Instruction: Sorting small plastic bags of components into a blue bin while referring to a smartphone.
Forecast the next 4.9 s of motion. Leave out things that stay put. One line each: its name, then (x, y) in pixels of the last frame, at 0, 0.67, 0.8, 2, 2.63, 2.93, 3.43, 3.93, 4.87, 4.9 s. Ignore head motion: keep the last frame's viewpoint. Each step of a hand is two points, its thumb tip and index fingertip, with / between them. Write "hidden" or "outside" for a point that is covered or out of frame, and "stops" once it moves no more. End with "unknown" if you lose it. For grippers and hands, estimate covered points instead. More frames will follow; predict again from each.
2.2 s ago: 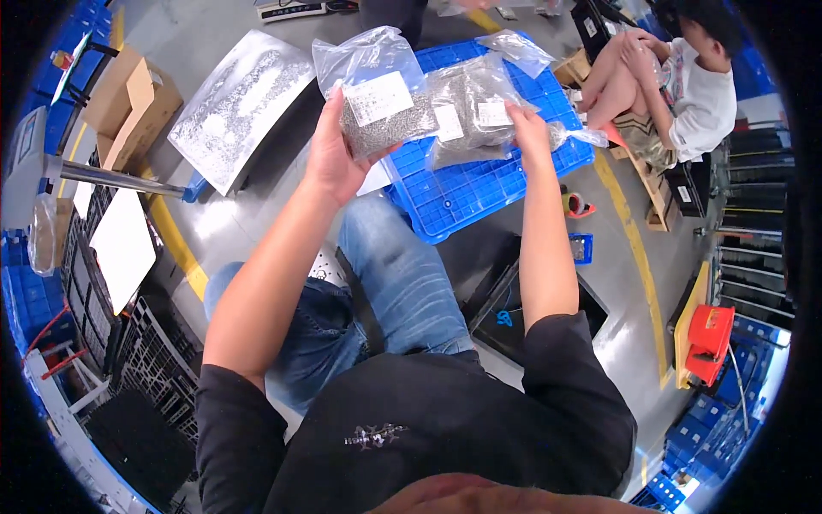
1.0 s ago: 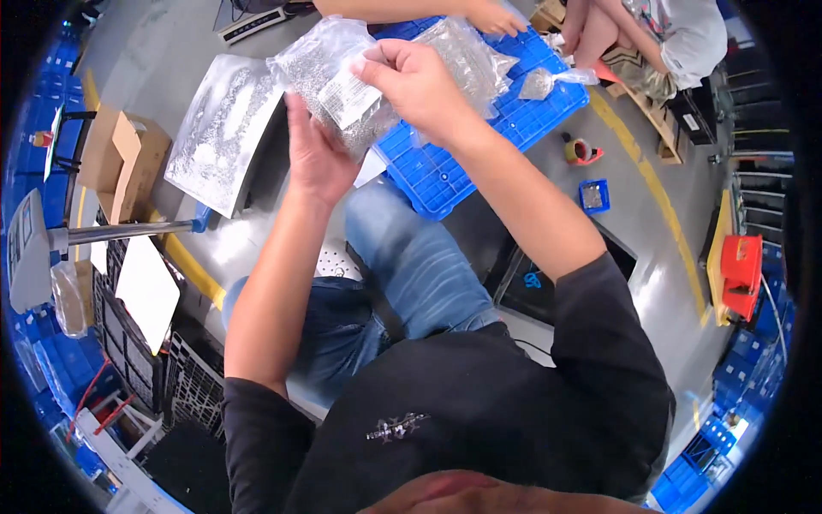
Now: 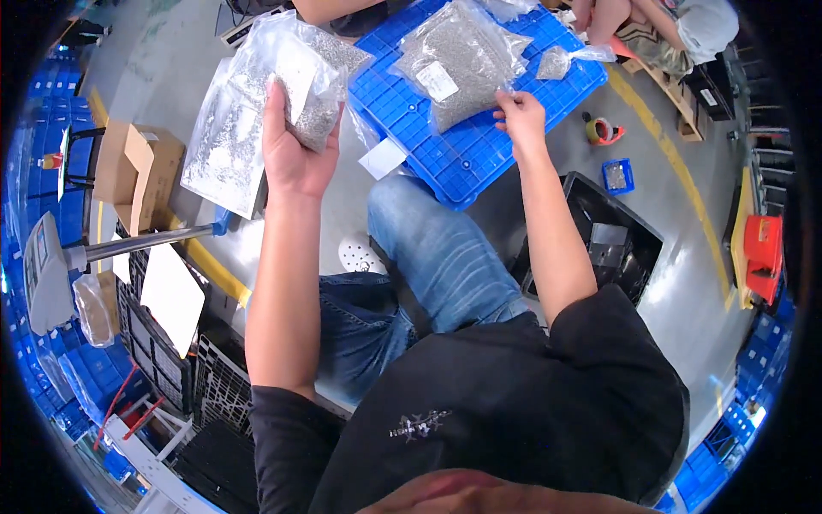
small clear bag of metal parts with white label: (334, 58) (329, 56) (339, 63) (418, 134) (401, 108) (403, 109) (406, 120) (406, 132) hidden hidden
small clear bag of metal parts with white label: (301, 80) (294, 81) (311, 87) (453, 153) (490, 145) (499, 138) (499, 129) (441, 152) (430, 135) (428, 133)
right hand: (497, 92)/(500, 98) (498, 70)/(504, 76) (498, 72)/(503, 77) (482, 149)/(461, 133) (524, 136)/(500, 124) (537, 131)/(515, 117) (538, 125)/(511, 111) (477, 135)/(452, 129) (471, 121)/(455, 117) (454, 126)/(442, 122)

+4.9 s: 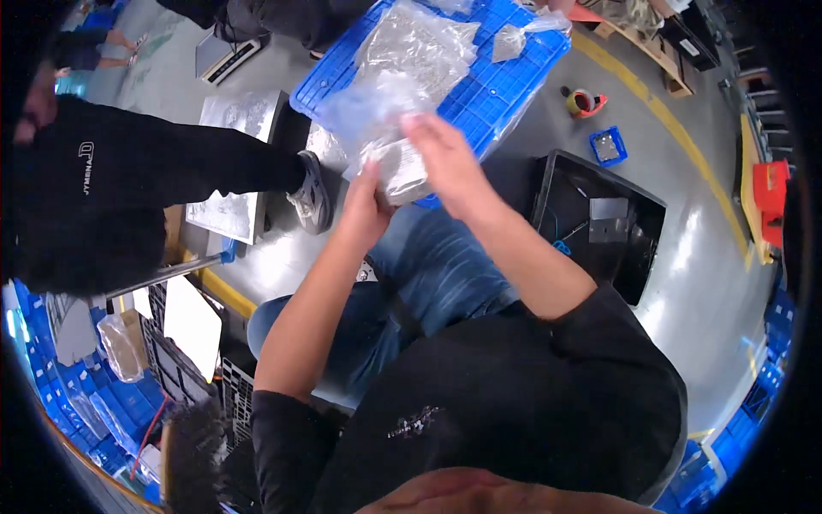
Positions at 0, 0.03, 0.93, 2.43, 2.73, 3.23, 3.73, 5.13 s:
small clear bag of metal parts with white label: hidden hidden hidden hidden hidden (212, 127) (197, 128) (198, 137)
small clear bag of metal parts with white label: (385, 141) (385, 139) (179, 168) (178, 168) (177, 168) (166, 177) (167, 187) (169, 183)
flat clear bag of metal parts with white label: (414, 54) (414, 54) (414, 54) (344, 97) (343, 102) (356, 121) (403, 157) (423, 128)
left hand: (362, 151)/(393, 144) (364, 154)/(391, 146) (166, 178)/(181, 152) (174, 178)/(191, 157) (175, 176)/(192, 154) (176, 175)/(189, 154) (179, 175)/(191, 158) (175, 180)/(185, 164)
right hand: (414, 120)/(404, 119) (399, 129)/(392, 127) (434, 138)/(444, 156) (364, 112)/(373, 106) (358, 122)/(369, 120) (378, 117)/(387, 115) (406, 124)/(415, 118) (486, 280)/(482, 266)

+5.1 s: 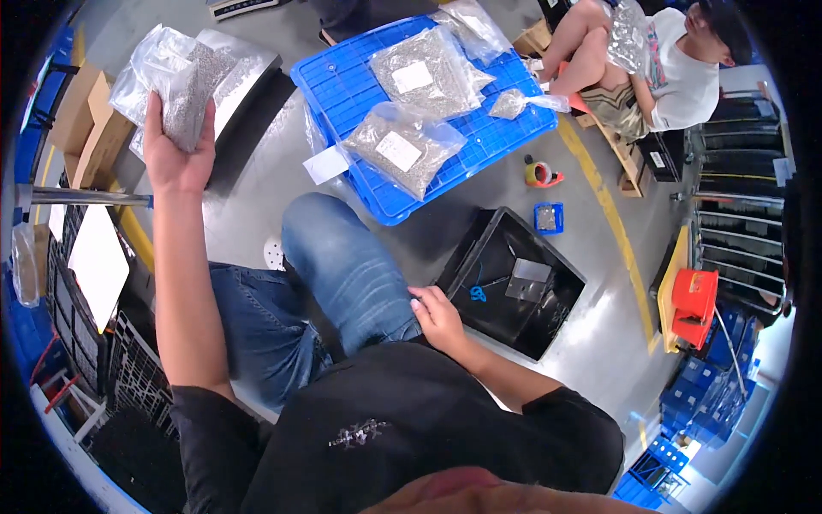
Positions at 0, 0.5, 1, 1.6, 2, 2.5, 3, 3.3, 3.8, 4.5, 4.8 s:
small clear bag of metal parts with white label: (171, 93) (172, 75) (234, 57) (350, 83) (360, 79) (355, 85) (346, 80) stops
black smartphone: hidden hidden hidden hidden hidden (425, 317) (482, 333) (460, 255) (407, 186) (377, 189) (365, 192)
left hand: (155, 97)/(172, 85) (173, 70)/(189, 60) (232, 50)/(242, 51) (338, 75)/(339, 81) (353, 80)/(343, 82) (343, 84)/(326, 89) (267, 51)/(264, 58) (230, 48)/(245, 43) (252, 97)/(273, 90) (328, 164)/(365, 170) (326, 169)/(375, 169)
right hand: (414, 305)/(412, 290) (420, 323)/(417, 307) (400, 307)/(409, 302) (404, 302)/(415, 302) (421, 320)/(421, 311) (425, 329)/(436, 314) (495, 362)/(471, 321) (509, 262)/(435, 251) (445, 170)/(381, 176) (434, 170)/(355, 176) (410, 177)/(356, 177)

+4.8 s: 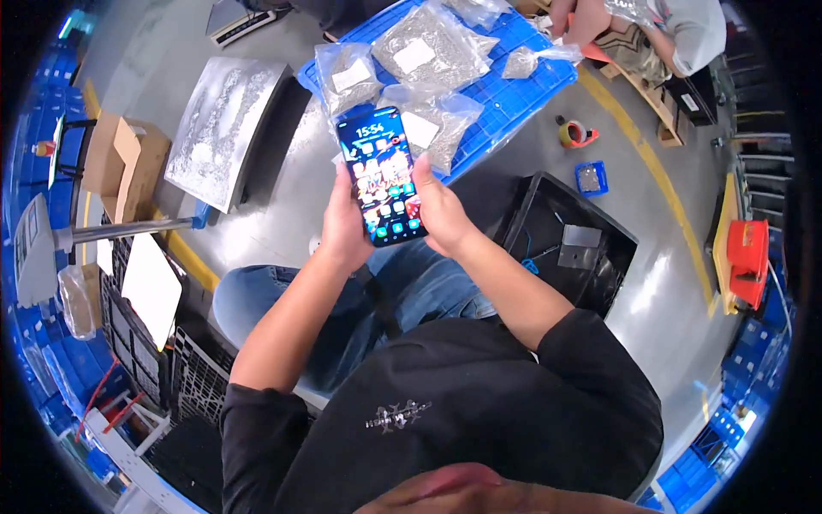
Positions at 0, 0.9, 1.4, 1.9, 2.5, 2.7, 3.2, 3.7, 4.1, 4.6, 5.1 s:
black smartphone: (383, 176) (324, 146) (336, 147) (341, 148) (337, 149) (341, 149) (351, 151) (338, 149) (333, 153) (346, 155) (348, 155)
left hand: (340, 161)/(390, 152) (277, 142)/(339, 119) (285, 141)/(355, 118) (292, 142)/(358, 119) (288, 144)/(356, 122) (290, 144)/(361, 124) (302, 144)/(369, 122) (291, 144)/(359, 123) (284, 145)/(344, 124) (298, 147)/(366, 131) (301, 148)/(368, 127)
right hand: (422, 153)/(373, 163) (410, 184)/(399, 203) (427, 179)/(412, 191) (424, 181)/(412, 175) (387, 219)/(376, 188) (397, 211)/(393, 189) (376, 210)/(366, 170) (417, 192)/(412, 177) (422, 200)/(420, 194) (387, 226)/(370, 195) (391, 232)/(375, 206)

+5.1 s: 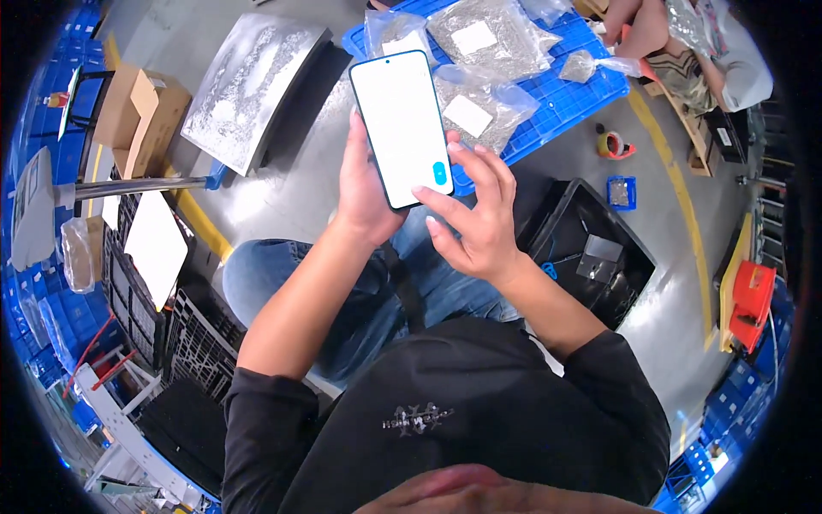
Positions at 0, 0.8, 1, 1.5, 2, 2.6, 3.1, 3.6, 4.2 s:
flat clear bag of metal parts with white label: (487, 37) (487, 37) (487, 37) (486, 33) (482, 34) (480, 33) (508, 0) (505, 81) (465, 107)
black smartphone: (402, 130) (405, 129) (404, 130) (351, 100) (346, 96) (340, 93) (331, 94) (325, 97) (332, 94)
left hand: (349, 113)/(428, 103) (352, 110)/(432, 102) (349, 111)/(426, 101) (296, 95)/(367, 67) (286, 93)/(359, 62) (281, 90)/(357, 58) (272, 92)/(346, 56) (269, 97)/(334, 61) (276, 93)/(347, 59)
right hand: (439, 222)/(426, 190) (467, 191)/(459, 158) (475, 175)/(472, 140) (514, 35)/(526, 37) (490, 26)/(508, 26) (489, 25)/(503, 18) outside (513, 40)/(519, 37) (517, 47)/(530, 43)

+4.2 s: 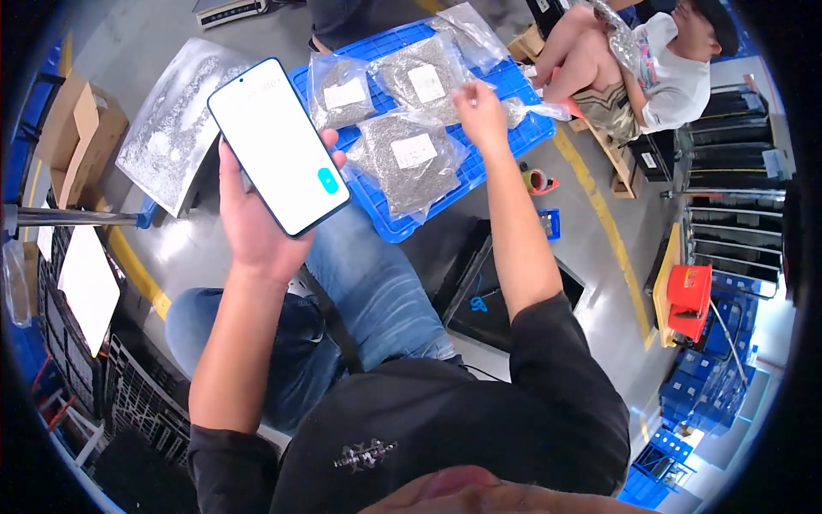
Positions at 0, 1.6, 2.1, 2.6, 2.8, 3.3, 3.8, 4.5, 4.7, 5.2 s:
flat clear bag of metal parts with white label: (424, 80) (504, 114) (469, 135) (413, 164) stops
flat clear bag of metal parts with white label: hidden (428, 80) (428, 80) (428, 80) (428, 80) (428, 80) (428, 80) (434, 80) (436, 80) (453, 63)
right hand: (451, 96)/(463, 92) (545, 111)/(543, 92) (490, 111)/(482, 97) (425, 134)/(420, 136) (426, 127)/(421, 127) (395, 152)/(411, 124) (453, 83)/(474, 75) (451, 74)/(462, 73) (456, 72)/(464, 72) (461, 35)/(467, 36)

